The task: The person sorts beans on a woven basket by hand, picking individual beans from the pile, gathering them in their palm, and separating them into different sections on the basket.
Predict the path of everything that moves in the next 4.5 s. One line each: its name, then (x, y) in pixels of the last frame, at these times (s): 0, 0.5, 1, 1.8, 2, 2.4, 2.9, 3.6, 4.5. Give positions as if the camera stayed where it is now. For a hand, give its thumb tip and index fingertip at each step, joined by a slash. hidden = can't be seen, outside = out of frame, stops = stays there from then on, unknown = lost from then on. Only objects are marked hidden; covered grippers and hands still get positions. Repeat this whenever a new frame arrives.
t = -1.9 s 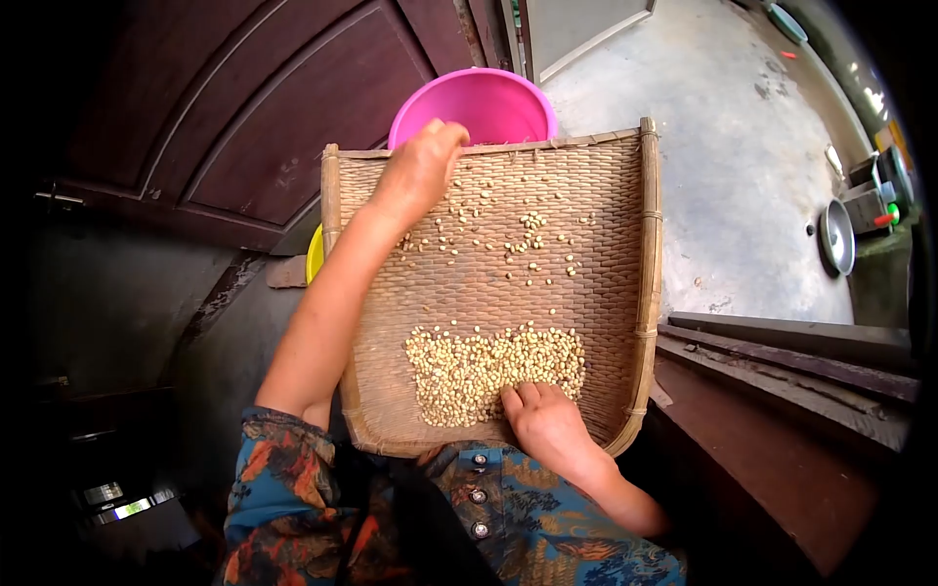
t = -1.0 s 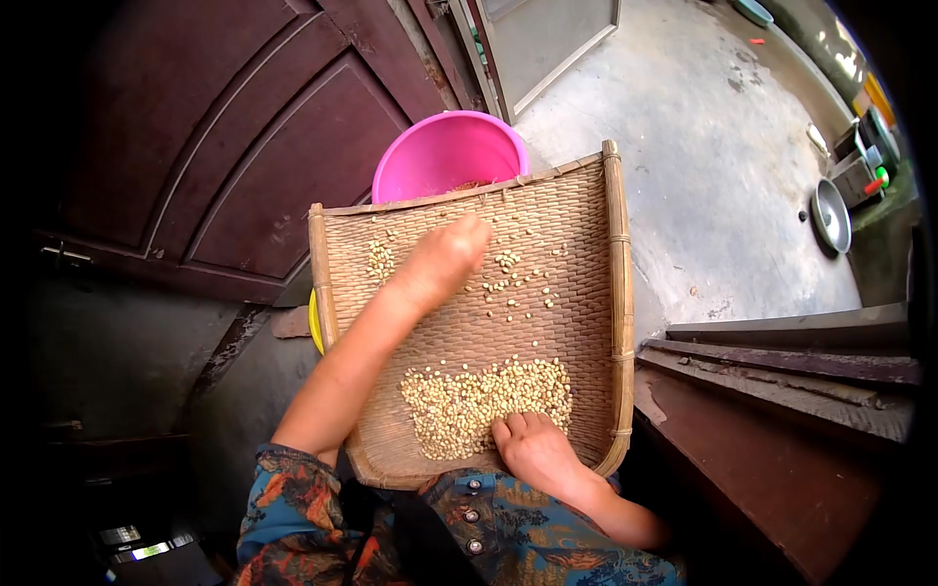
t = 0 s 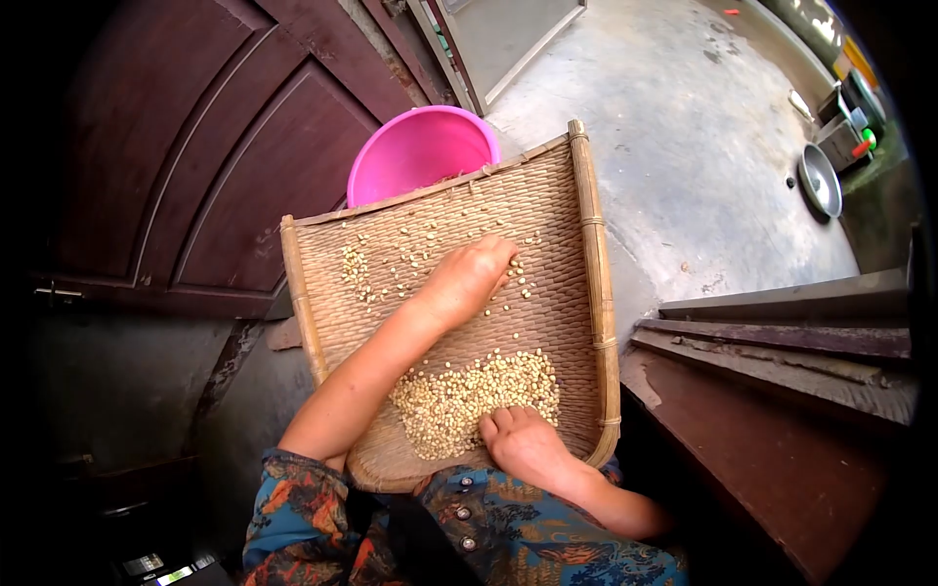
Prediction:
a few pale beans: hidden hidden hidden hidden hidden hidden (480, 259) (414, 131) hidden
left hand: (504, 278)/(509, 258) (522, 278)/(517, 262) (510, 280)/(517, 256) (503, 283)/(507, 266) (503, 280)/(505, 270) (504, 275)/(500, 268) (463, 247)/(505, 231) (388, 155)/(388, 128) (501, 282)/(499, 268)

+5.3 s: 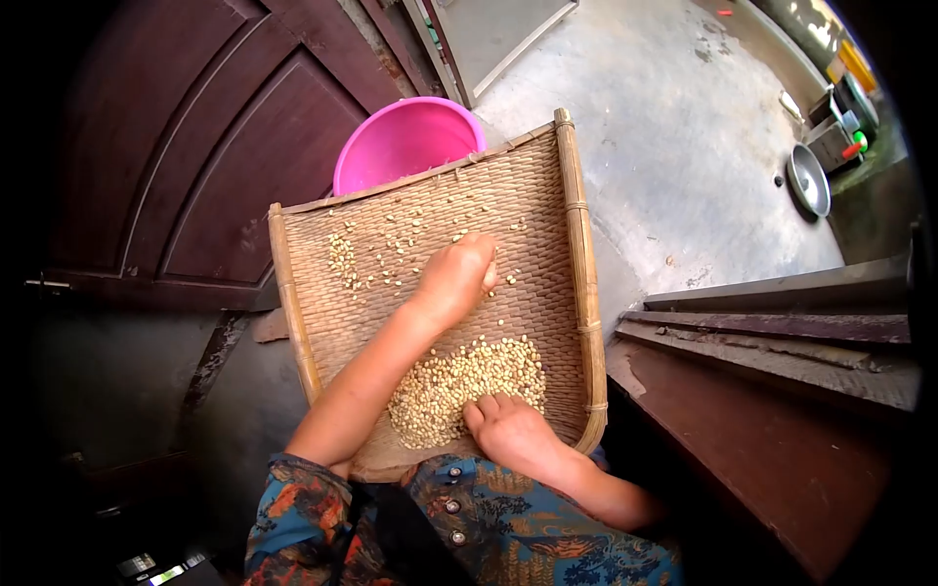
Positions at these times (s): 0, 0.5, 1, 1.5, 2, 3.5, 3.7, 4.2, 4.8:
left hand: (487, 266)/(484, 261) (419, 286)/(424, 288) (426, 322)/(444, 315) (417, 311)/(439, 306) (423, 313)/(442, 307) (416, 303)/(436, 296) (415, 304)/(434, 299) (413, 307)/(432, 302) (406, 302)/(425, 294)
right hand: (486, 426)/(481, 415) (513, 288)/(518, 279) (511, 275)/(509, 271) (489, 294)/(490, 278) (506, 283)/(509, 275) (478, 265)/(472, 259) (479, 262)/(474, 257) (488, 286)/(489, 278) (453, 262)/(448, 255)

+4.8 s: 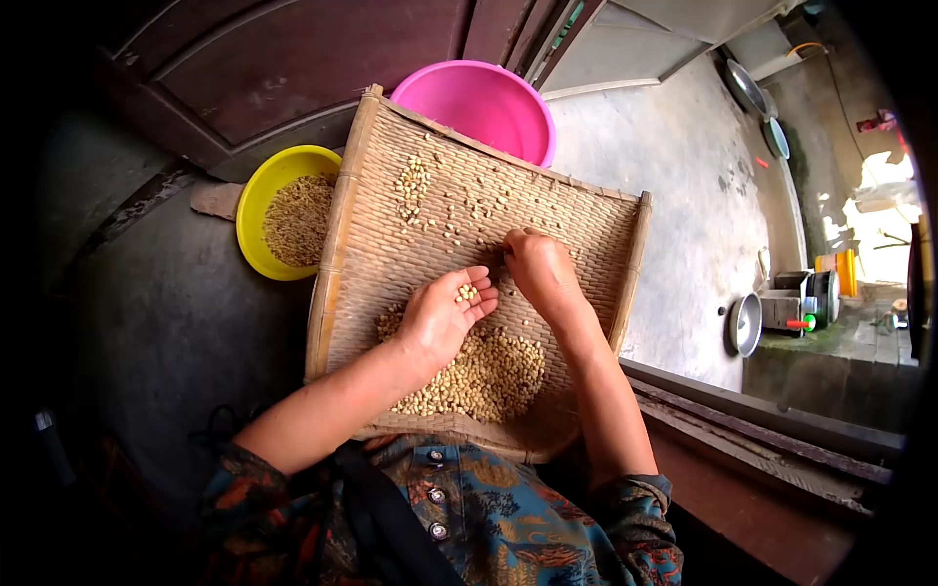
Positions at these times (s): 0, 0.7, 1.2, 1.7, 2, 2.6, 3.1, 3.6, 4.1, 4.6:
small handful of pale beans: (466, 294) (456, 297) (426, 289) (420, 287) (430, 286) (443, 291) (447, 294) (450, 295) (458, 294) (467, 302)
left hand: (467, 271)/(482, 271) (453, 274)/(470, 273) (421, 262)/(432, 265) (417, 260)/(426, 261) (423, 261)/(434, 263) (437, 267)/(447, 270) (445, 269)/(454, 273) (447, 272)/(457, 276) (457, 271)/(471, 272) (466, 278)/(485, 280)
right hand: (516, 255)/(514, 246) (489, 248)/(487, 242) (463, 244)/(464, 238) (455, 245)/(454, 237) (529, 241)/(533, 240) (555, 246)/(553, 238) (530, 236)/(532, 228) (549, 249)/(549, 233) (563, 247)/(552, 246) (578, 245)/(577, 239)

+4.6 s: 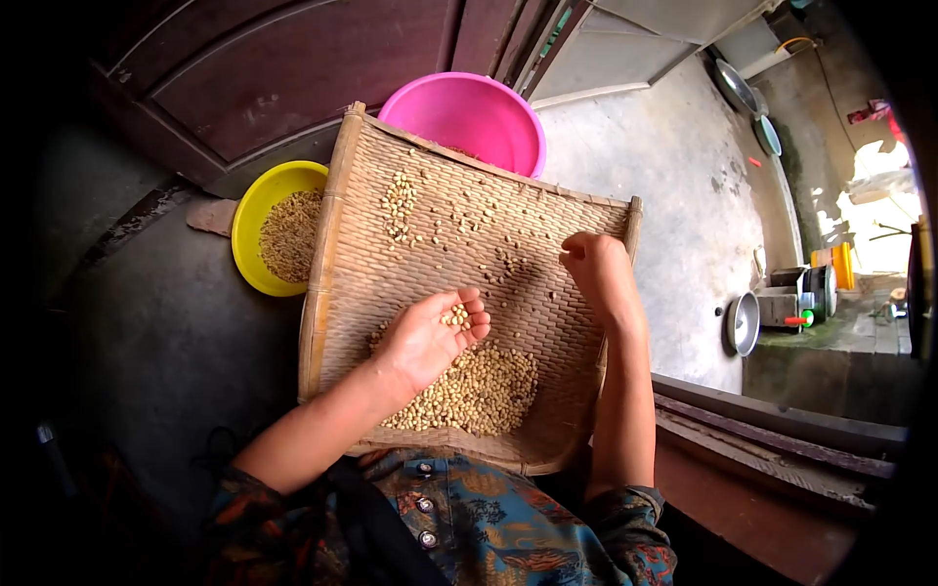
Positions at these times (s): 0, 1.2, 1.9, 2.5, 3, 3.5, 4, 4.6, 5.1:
small handful of pale beans: (456, 316) (449, 315) (452, 316) (436, 304) (433, 304) (441, 315) (449, 319) (441, 312) (467, 333)
left hand: (454, 293)/(473, 294) (448, 290)/(466, 291) (450, 291)/(467, 292) (426, 277)/(444, 280) (423, 277)/(436, 282) (438, 290)/(451, 291) (445, 293)/(459, 296) (433, 287)/(450, 289) (459, 307)/(480, 311)
right hand: (566, 255)/(565, 250) (516, 237)/(515, 230) (560, 240)/(559, 231) (540, 265)/(537, 263) (516, 312)/(517, 304) (492, 312)/(501, 301) (518, 246)/(521, 243) (540, 256)/(559, 256) (513, 273)/(516, 274)

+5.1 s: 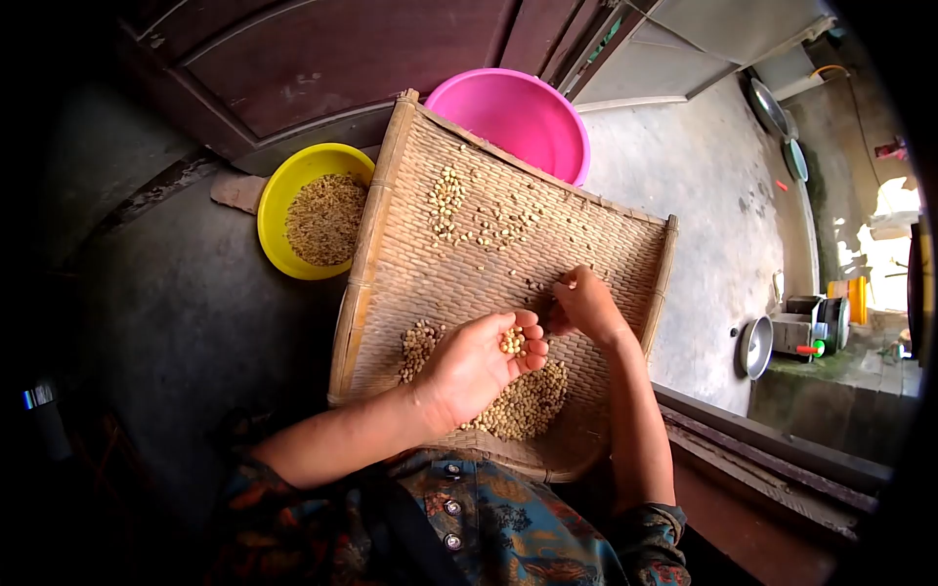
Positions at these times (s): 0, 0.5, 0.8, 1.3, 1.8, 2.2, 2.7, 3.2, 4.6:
small handful of pale beans: (513, 341) (524, 357) (510, 354) (449, 275) (493, 128) hidden hidden hidden hidden
left hand: (508, 315)/(528, 321) (524, 331)/(544, 342) (510, 326)/(533, 339) (444, 237)/(469, 238) (401, 191)/(360, 127) (387, 281)/(352, 215) (380, 280)/(351, 215) stops
right hand: (554, 281)/(556, 283) (526, 263)/(525, 250) (494, 244)/(493, 236) (509, 284)/(516, 248) (529, 285)/(534, 262) (462, 199)/(460, 188) (474, 186)/(475, 175) (520, 247)/(572, 221) (465, 219)/(465, 205)

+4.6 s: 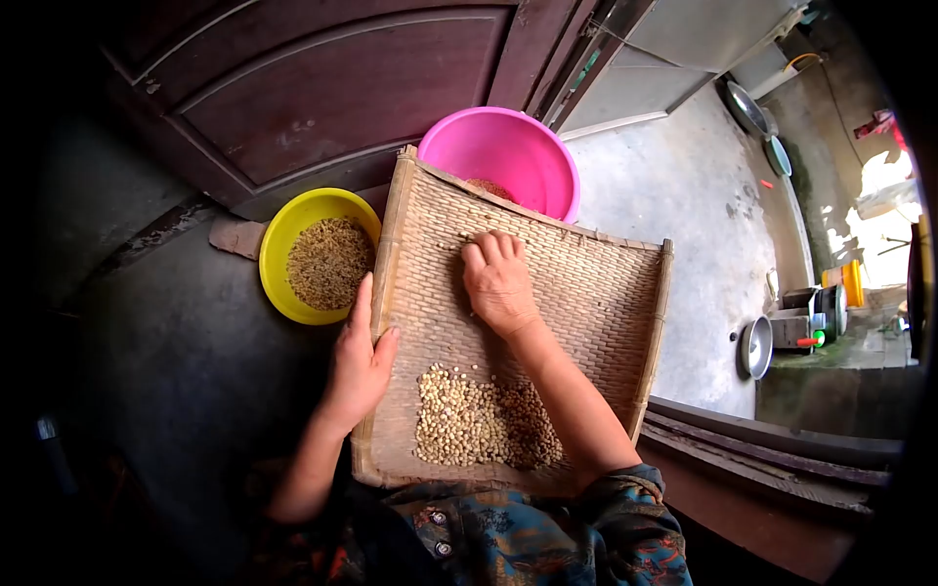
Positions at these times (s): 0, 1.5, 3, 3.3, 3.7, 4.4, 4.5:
woven bamboo winnowing basket: (509, 327) (515, 345) (478, 348) (476, 347) (485, 346) (500, 344) (501, 344)
right hand: (471, 266)/(471, 253) (491, 293)/(492, 276) (463, 358)/(457, 351) (491, 388)/(474, 377) (489, 373)/(475, 346) (562, 358)/(565, 354) (566, 352)/(568, 344)

